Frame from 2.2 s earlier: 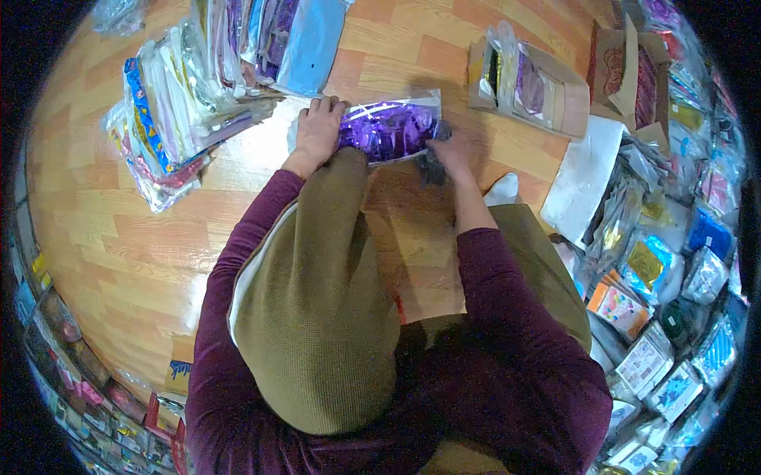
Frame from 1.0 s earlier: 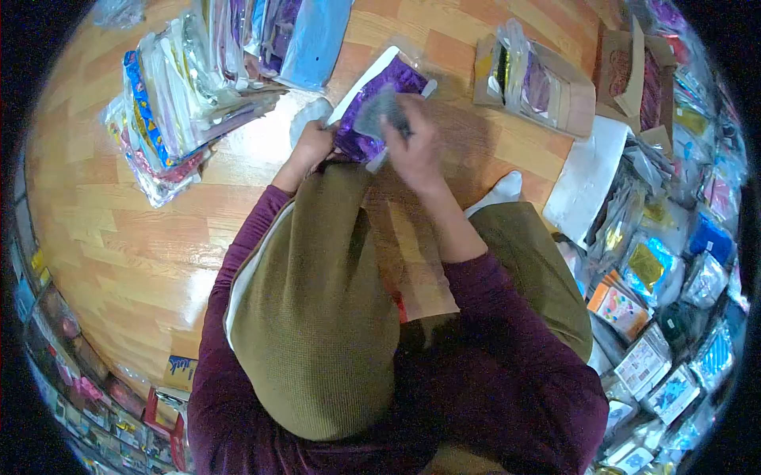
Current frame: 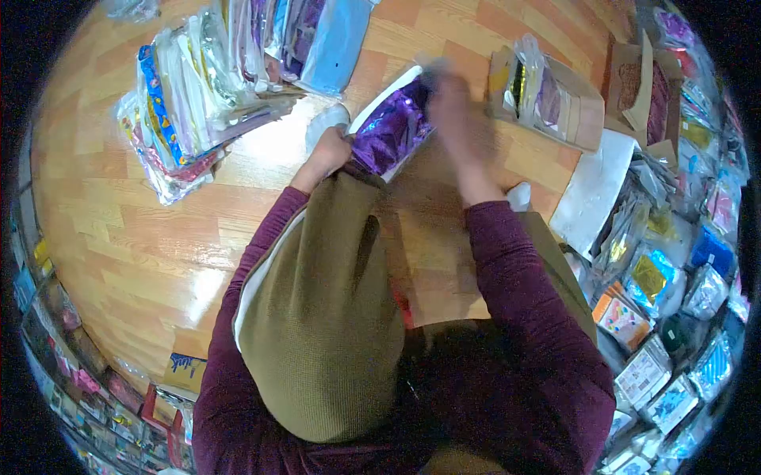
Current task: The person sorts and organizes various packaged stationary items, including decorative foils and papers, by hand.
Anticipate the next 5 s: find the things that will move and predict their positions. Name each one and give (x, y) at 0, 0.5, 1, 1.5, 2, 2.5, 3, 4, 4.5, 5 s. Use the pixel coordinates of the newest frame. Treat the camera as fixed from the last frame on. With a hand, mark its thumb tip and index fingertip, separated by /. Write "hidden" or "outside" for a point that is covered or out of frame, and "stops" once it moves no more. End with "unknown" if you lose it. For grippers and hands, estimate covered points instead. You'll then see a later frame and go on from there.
purple foil curtain packet: (394, 123) (399, 124) (397, 125) (395, 127) (384, 125) (528, 147) (569, 104) (574, 93) stops
grey wiping cloth: (435, 76) (446, 79) (409, 130) (465, 111) (433, 138) (422, 135) (410, 132) (410, 132) (410, 132) (422, 125)
blue foil curtain packet: (337, 45) (337, 45) (337, 45) (337, 45) (337, 45) (337, 45) (337, 45) (337, 45) (346, 33) (391, 74)
left hand: (351, 136)/(348, 137) (350, 136)/(345, 136) (356, 136)/(348, 139) (353, 136)/(355, 137) (333, 146)/(339, 142) (362, 156)/(374, 152) (373, 140)/(379, 139) (307, 106)/(310, 103) (326, 74)/(307, 60) (365, 102)/(367, 94)
right hand: (429, 96)/(424, 79) (453, 87)/(448, 67) (417, 148)/(404, 129) (465, 124)/(473, 101) (437, 150)/(448, 137) (550, 152)/(565, 135) (561, 123)/(565, 122) (519, 133)/(544, 126) (522, 112)/(550, 109) (407, 146)/(414, 124)

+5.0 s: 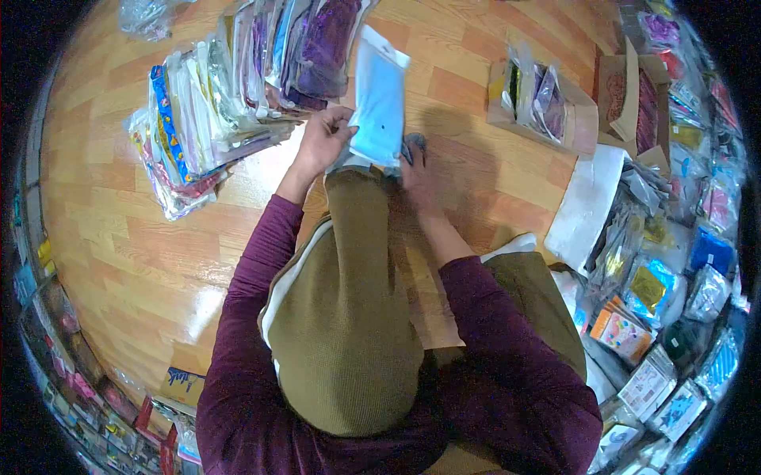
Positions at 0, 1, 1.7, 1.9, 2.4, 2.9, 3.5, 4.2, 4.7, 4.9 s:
grey wiping cloth: (411, 150) (393, 149) (382, 142) (406, 131) (475, 131) (461, 178) (388, 182) (427, 200) (444, 178) (436, 149)
blue foil curtain packet: (379, 101) (430, 142) (429, 143) (420, 149) (419, 152) (420, 153) (421, 142) (410, 100) (403, 122) (403, 124)
left hand: (354, 127)/(357, 120) (370, 154)/(373, 146) (365, 153)/(368, 148) (367, 153)/(373, 147) (366, 152)/(369, 148) (366, 152)/(371, 147) (367, 156)/(370, 150) (382, 154)/(385, 149) (354, 140)/(353, 123) (358, 145)/(357, 130)
right hand: (398, 170)/(405, 149) (395, 166)/(390, 148) (389, 157)/(383, 137) (409, 149)/(404, 129) (473, 139)/(474, 122) (459, 191)/(454, 176) (387, 214)/(380, 193) (433, 213)/(429, 196) (445, 187)/(449, 173) (428, 165)/(438, 144)

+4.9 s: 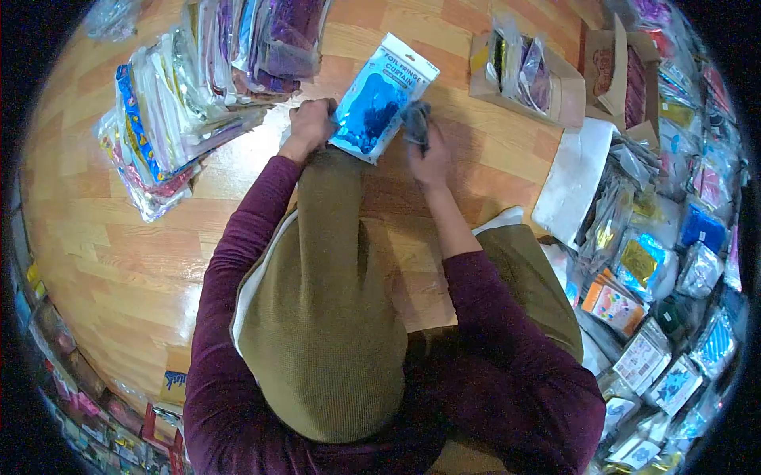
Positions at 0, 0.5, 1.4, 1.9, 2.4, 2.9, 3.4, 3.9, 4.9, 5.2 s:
grey wiping cloth: (417, 125) (382, 107) (394, 73) (349, 156) (440, 118) (439, 145) (441, 139) (441, 139) (429, 137) (442, 158)
blue foil curtain packet: (380, 100) (385, 100) (381, 114) (385, 106) (376, 101) (395, 108) (601, 112) (541, 80) (543, 90) (543, 90)
purple foil curtain packet: (295, 32) (295, 32) (295, 32) (295, 32) (295, 32) (295, 32) (295, 32) (295, 32) (316, 19) (330, 45)
left hand: (334, 125)/(332, 110) (334, 131)/(339, 121) (331, 130)/(341, 122) (330, 132)/(336, 124) (331, 137)/(335, 129) (340, 165)/(358, 143) (350, 136)/(351, 112) (326, 114)/(322, 90) (287, 51)/(275, 42) (301, 70)/(294, 65)
right hand: (409, 142)/(420, 119) (378, 130)/(372, 115) (386, 95)/(386, 85) (355, 168)/(349, 157) (435, 138)/(436, 123) (441, 124)/(440, 111) (609, 133)/(608, 127) (531, 114)/(545, 108) (422, 154)/(431, 131) (447, 163)/(452, 145)

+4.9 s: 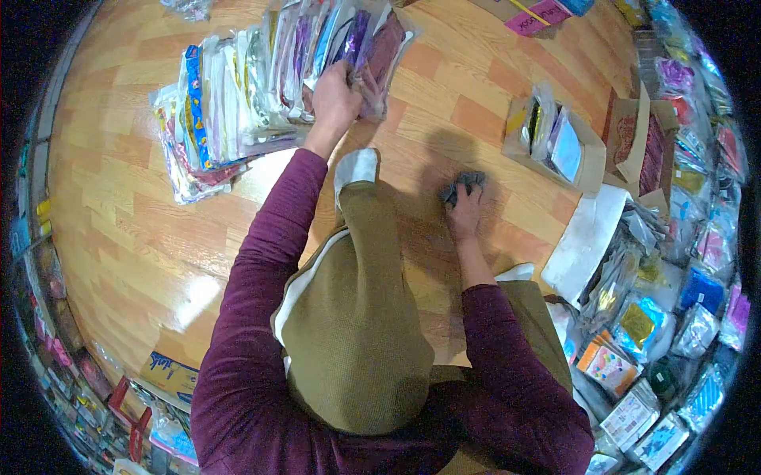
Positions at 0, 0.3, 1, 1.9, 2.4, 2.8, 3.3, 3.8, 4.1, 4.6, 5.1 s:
grey wiping cloth: (463, 186) (471, 206) (517, 171) (455, 151) (455, 159) (449, 155) (428, 178) (465, 190) (451, 187) (460, 195) (449, 192)
purple foil curtain packet: (383, 59) (391, 86) (416, 156) (433, 158) (436, 164) (438, 164) (449, 170) (456, 179) (440, 172) (416, 172) (423, 173)
clear plastic bag: hidden hidden hidden hidden (379, 178) (383, 181) (387, 190) (402, 179) (394, 175) (368, 185) (369, 183)
left hand: (355, 83)/(347, 71) (365, 103)/(360, 98) (368, 162)/(357, 147) (375, 166)/(374, 152) (361, 164)/(365, 161) (373, 169)/(377, 170) (385, 173)/(395, 169) (389, 165)/(397, 164) (407, 163)/(407, 162) (369, 165)/(373, 167) (374, 163)/(377, 167)
right hand: (452, 202)/(463, 181) (473, 213)/(480, 197) (534, 187)/(531, 165) (435, 175)/(431, 157) (444, 181)/(443, 170) (437, 176)/(437, 170) (412, 184)/(415, 167) (452, 187)/(451, 175) (437, 189)/(431, 170) (457, 200)/(457, 168) (442, 196)/(439, 165)

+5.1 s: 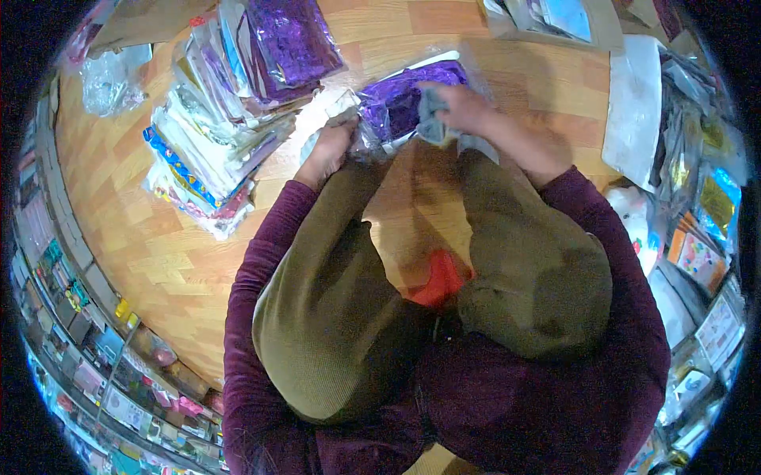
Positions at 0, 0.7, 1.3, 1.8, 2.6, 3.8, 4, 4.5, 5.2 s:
grey wiping cloth: (432, 115) (355, 111) (481, 67) (432, 84) (521, 79) (458, 62) (461, 77) (453, 98) (402, 212)
purple foil curtain packet: (414, 100) (428, 97) (406, 113) (416, 113) (404, 76) (412, 101) (412, 103) (410, 101) (428, 97)
clear plastic bag: (364, 138) hidden hidden hidden hidden (368, 149) (368, 150) (364, 145) (377, 154)
left hand: (357, 117)/(365, 117) (366, 124)/(370, 124) (359, 128)/(359, 127) (366, 128)/(366, 122) (348, 135)/(365, 112) (364, 133)/(368, 125) (363, 134)/(367, 121) (359, 130)/(365, 117) (376, 123)/(372, 117)
right hand: (441, 116)/(421, 86) (399, 134)/(372, 115) (484, 96)/(483, 85) (451, 126)/(443, 114) (517, 85)/(525, 80) (455, 76)/(461, 51) (464, 88)/(470, 65) (465, 98)/(460, 82) (407, 204)/(388, 199)

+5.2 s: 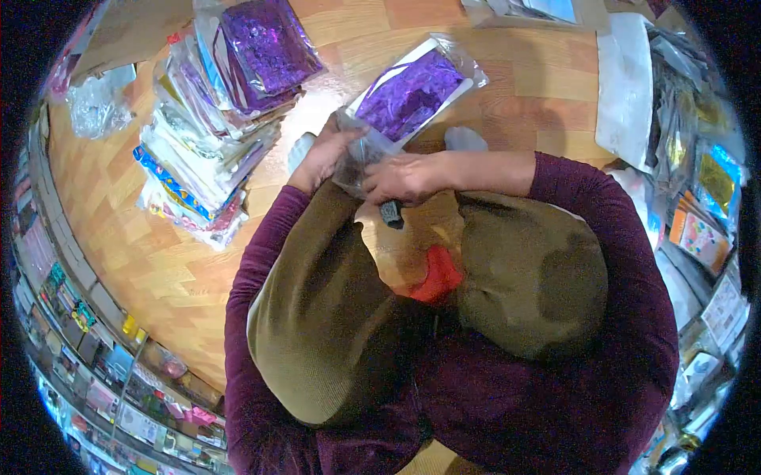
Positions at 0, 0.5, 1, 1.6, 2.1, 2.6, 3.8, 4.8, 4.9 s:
grey wiping cloth: (391, 211) (366, 109) (444, 76) (407, 100) (447, 80) (446, 78) (446, 81) (461, 80) (458, 81)
purple foil curtain packet: (410, 93) (426, 81) (404, 102) (408, 108) (407, 92) (405, 91) (408, 92) (422, 93) (422, 93)
clear plastic bag: (363, 154) (371, 164) (368, 173) (365, 184) (350, 161) (307, 171) (331, 67) stops
left hand: (359, 123)/(356, 117) (353, 137)/(357, 129) (350, 136)/(354, 133) (348, 145)/(349, 131) (328, 147)/(327, 129) (276, 182)/(272, 169) (310, 117)/(303, 95) (388, 122)/(382, 103) (388, 121)/(381, 106)
right hand: (396, 203)/(376, 199) (383, 117)/(358, 97) (457, 94)/(445, 73) (427, 116)/(411, 96) (459, 97)/(449, 74) (459, 95)/(451, 72) (461, 96)/(451, 75) (469, 95)/(464, 80) (468, 97)/(462, 81)

